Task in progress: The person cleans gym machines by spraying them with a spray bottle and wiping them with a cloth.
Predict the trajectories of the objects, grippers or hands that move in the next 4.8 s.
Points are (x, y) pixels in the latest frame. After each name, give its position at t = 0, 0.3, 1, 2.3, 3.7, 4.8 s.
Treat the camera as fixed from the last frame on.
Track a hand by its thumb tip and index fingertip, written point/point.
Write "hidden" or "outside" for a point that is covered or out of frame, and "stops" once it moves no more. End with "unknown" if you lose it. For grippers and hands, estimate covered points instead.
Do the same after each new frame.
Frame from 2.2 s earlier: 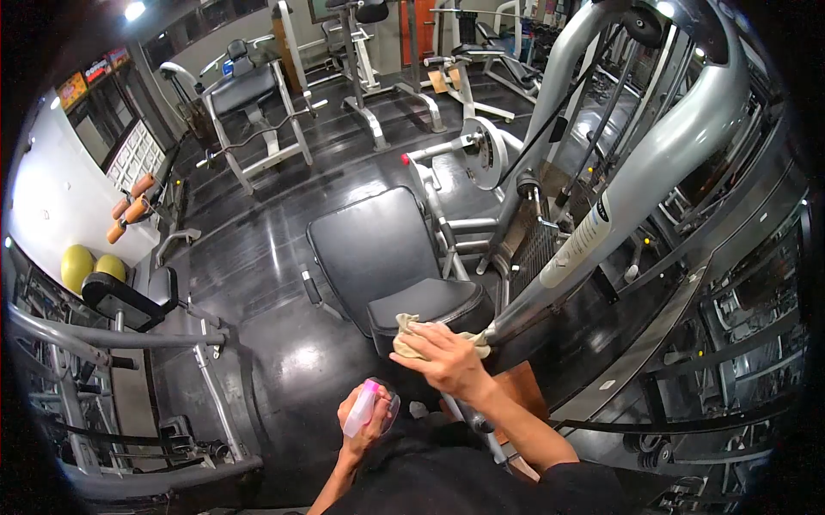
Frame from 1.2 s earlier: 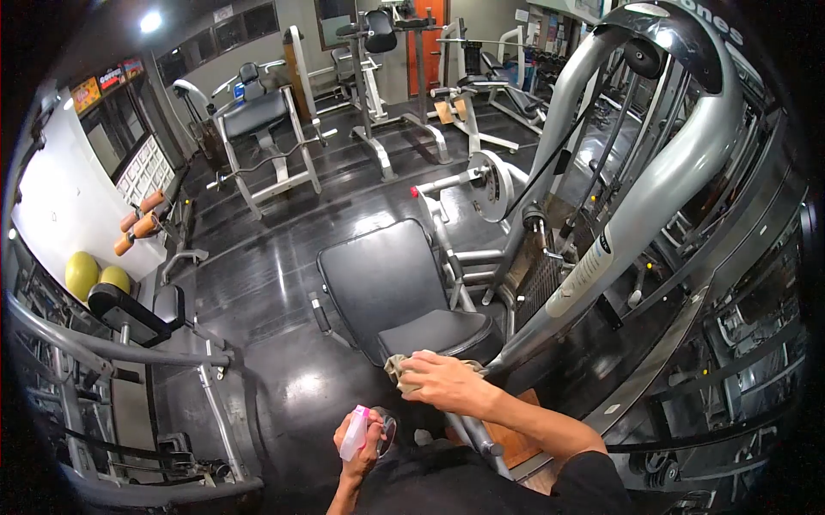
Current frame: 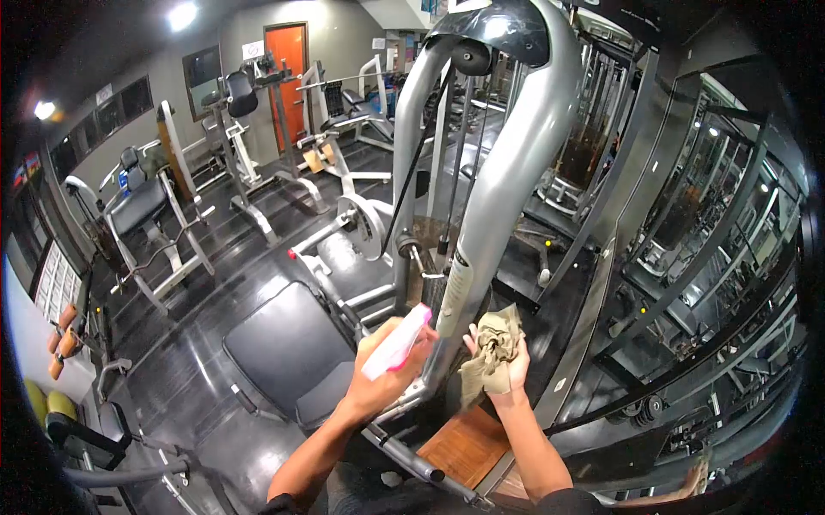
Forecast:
clear spray bottle with pink nozzle: (401, 345) (450, 262) (449, 243) (419, 348) (399, 380) (399, 393)
beige cleaning cloth: (492, 349) (557, 294) (514, 225) (526, 224) (535, 205) (467, 326)
left hand: (427, 344)/(424, 336) (474, 260)/(466, 260) (475, 231)/(469, 232) (445, 341)/(440, 338) (425, 373)/(420, 366) (414, 383)/(413, 381)
right hand: (519, 332)/(497, 316) (592, 276)/(571, 251) (498, 242)/(486, 233) (457, 236)/(457, 230) (465, 211)/(459, 201) (475, 319)/(486, 314)

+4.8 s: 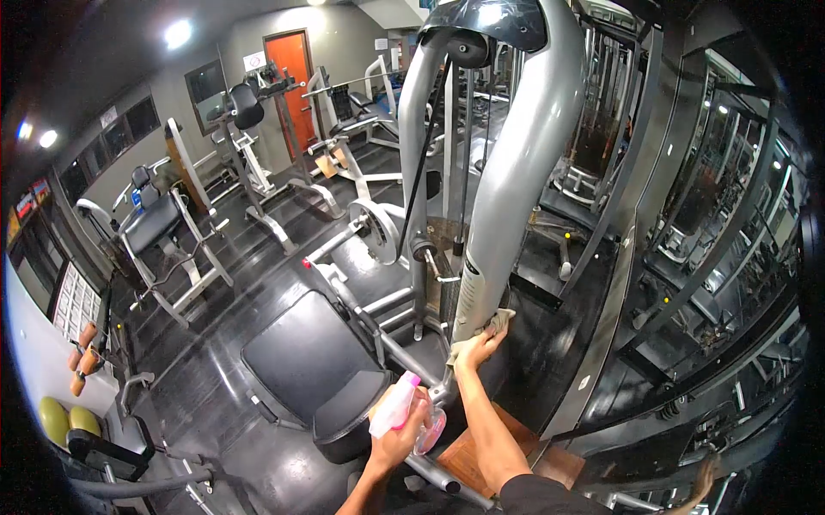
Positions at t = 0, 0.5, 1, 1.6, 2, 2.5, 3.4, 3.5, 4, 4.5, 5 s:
clear spray bottle with pink nozzle: (407, 412) (410, 407) (419, 397) (413, 396) (400, 394) (415, 397) (426, 406) (427, 407) (419, 404) (410, 404) (401, 404)
beige cleaning cloth: (483, 332) (543, 124) (562, 3) (507, 147) (543, 19) (531, 86) (515, 141) (514, 140) (517, 148) (511, 131) (500, 117)
left hand: (423, 401)/(422, 399) (431, 399)/(430, 397) (438, 389)/(437, 385) (433, 391)/(431, 386) (420, 384)/(418, 382) (436, 392)/(435, 388) (449, 402)/(448, 397) (448, 403)/(447, 399) (442, 400)/(442, 394) (430, 398)/(429, 393) (422, 397)/(421, 393)
right hand: (492, 325)/(503, 318) (534, 137)/(544, 103) (552, 1)/outside (520, 168)/(500, 154) (554, 39)/(539, 11) (547, 113)/(538, 100) (522, 170)/(515, 159) (521, 175)/(512, 158) (536, 176)/(507, 158) (543, 148)/(513, 132) (526, 126)/(509, 114)

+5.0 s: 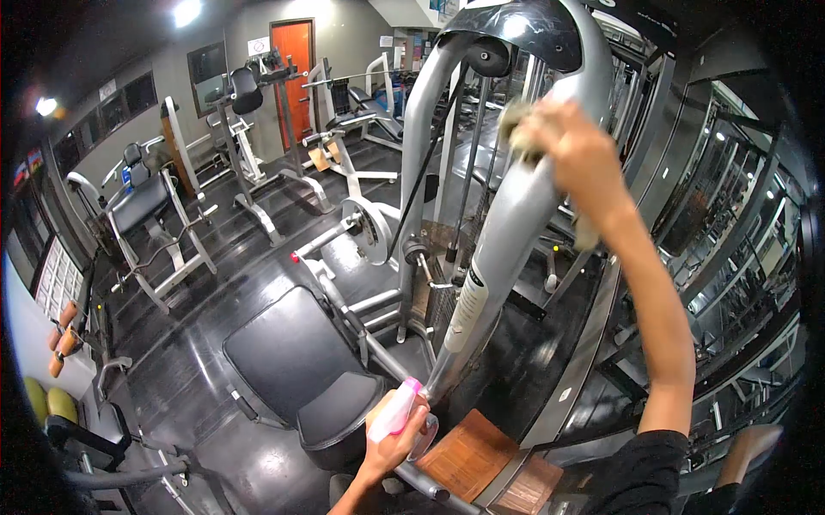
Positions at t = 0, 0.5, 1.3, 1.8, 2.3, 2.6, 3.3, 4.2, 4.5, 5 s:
clear spray bottle with pink nozzle: (402, 415) (391, 418) (396, 419) (398, 417) (388, 413) (386, 414) (373, 422) (334, 463) (353, 455) (410, 427)
beige cleaning cloth: (526, 133) (500, 214) (608, 135) (522, 294) (472, 252) (477, 218) (527, 256) (455, 368) (431, 275) (557, 123)
left hand: (423, 409)/(423, 404) (412, 411)/(410, 408) (414, 412)/(415, 411) (420, 413)/(418, 409) (407, 409)/(405, 406) (410, 411)/(408, 406) (394, 417)/(390, 413) (356, 455)/(351, 448) (377, 449)/(372, 441) (439, 426)/(437, 417)
right hand: (551, 144)/(535, 130) (501, 184)/(495, 176) (623, 120)/(632, 118) (538, 270)/(545, 254) (484, 288)/(468, 279) (509, 248)/(495, 240) (490, 186)/(490, 169) (438, 359)/(439, 356) (458, 283)/(435, 266) (571, 140)/(552, 111)

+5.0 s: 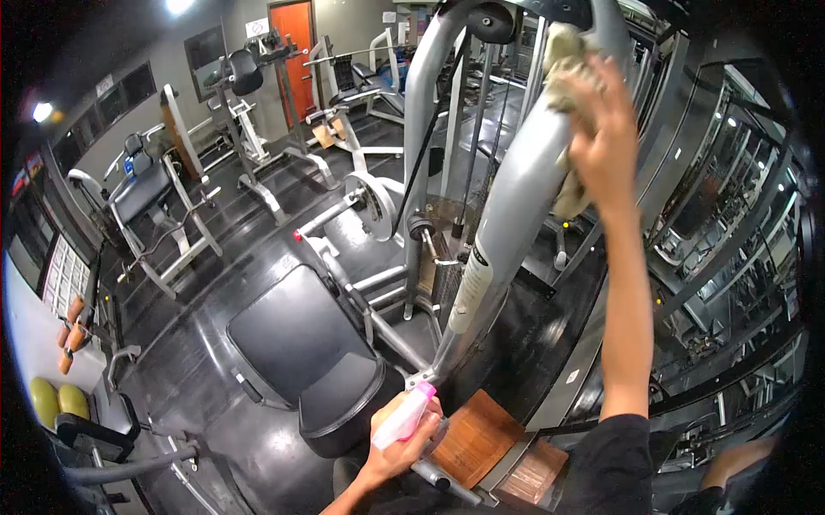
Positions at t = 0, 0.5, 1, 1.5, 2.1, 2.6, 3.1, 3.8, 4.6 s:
clear spray bottle with pink nozzle: (406, 417) (395, 418) (297, 447) (274, 453) (199, 401) (249, 420) (305, 471) (309, 472) (340, 461)
beige cleaning cloth: (567, 88) (559, 68) (469, 241) (269, 416) (186, 383) (238, 378) (319, 396) (339, 384) (360, 358)
left hand: (436, 418)/(435, 408) (424, 416)/(423, 406) (322, 444)/(315, 431) (290, 458)/(286, 443) (203, 396)/(203, 382) (244, 397)/(241, 372) (321, 397)/(319, 381) (337, 377)/(341, 366) (367, 363)/(372, 349)
right hand: (583, 107)/(561, 74) (582, 104)/(560, 66) (495, 259)/(469, 252) (270, 409)/(258, 396) (222, 430)/(204, 389) (240, 420)/(253, 394) (303, 461)/(316, 438) (305, 448)/(318, 441) (337, 439)/(354, 423)

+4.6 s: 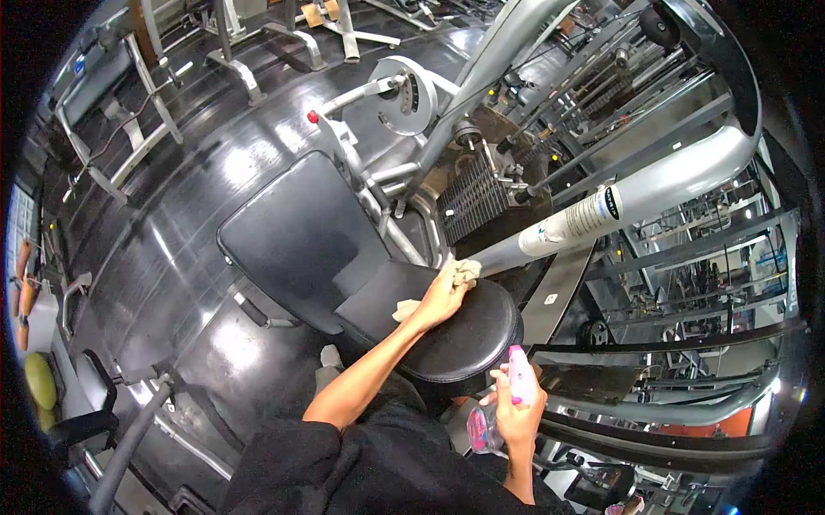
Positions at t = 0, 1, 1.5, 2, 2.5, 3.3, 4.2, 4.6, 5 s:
clear spray bottle with pink nozzle: (503, 399) (534, 373) (531, 385) (528, 382) (527, 379) (526, 378) (506, 391) stops
beige cleaning cloth: (454, 277) (466, 357) (503, 312) (498, 304) (465, 343) (459, 276) (438, 287) (424, 306) (465, 355)
left hand: (466, 282)/(468, 266) (468, 379)/(484, 361) (506, 321)/(515, 310) (495, 313)/(510, 295) (457, 359)/(484, 342) (458, 287)/(470, 270) (433, 296)/(447, 276) (415, 319)/(426, 297) (449, 378)/(469, 349)
right hand: (499, 377)/(506, 356) (543, 344)/(535, 332) (535, 365)/(540, 346) (528, 361)/(535, 345) (529, 360)/(534, 345) (527, 357)/(533, 341) (516, 367)/(516, 350) (522, 357)/(516, 346) (513, 362)/(509, 348)

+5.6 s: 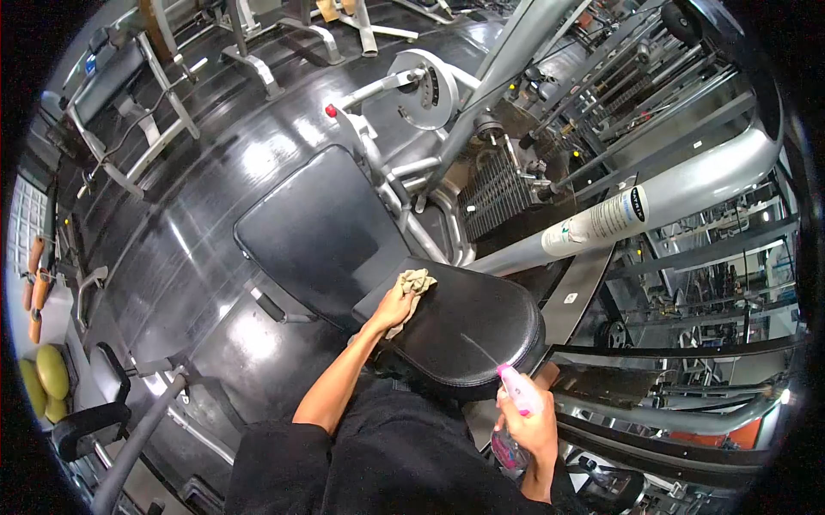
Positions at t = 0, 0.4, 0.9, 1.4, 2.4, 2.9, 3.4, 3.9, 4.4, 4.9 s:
clear spray bottle with pink nozzle: (514, 412) (506, 411) (494, 407) (504, 408) (502, 408) (504, 398) (503, 394) (503, 395) (498, 397) (497, 398)
beige cleaning cloth: (411, 288) (414, 283) (415, 280) (478, 328) (420, 278) (451, 256) (482, 324) (387, 312) (452, 345) (361, 304)
left hand: (412, 289)/(410, 271) (415, 282)/(416, 265) (416, 282)/(415, 267) (472, 341)/(486, 319) (415, 283)/(424, 269) (446, 261)/(457, 249) (483, 330)/(498, 314) (381, 324)/(388, 305) (445, 360)/(459, 339) (357, 306)/(364, 301)
right hand: (500, 394)/(500, 390) (493, 391)/(496, 373) (484, 377)/(488, 371) (513, 382)/(507, 364) (507, 386)/(502, 372) (531, 373)/(519, 360) (531, 372)/(518, 360) (531, 371)/(520, 358) (522, 375)/(513, 362) (518, 373)/(511, 359)

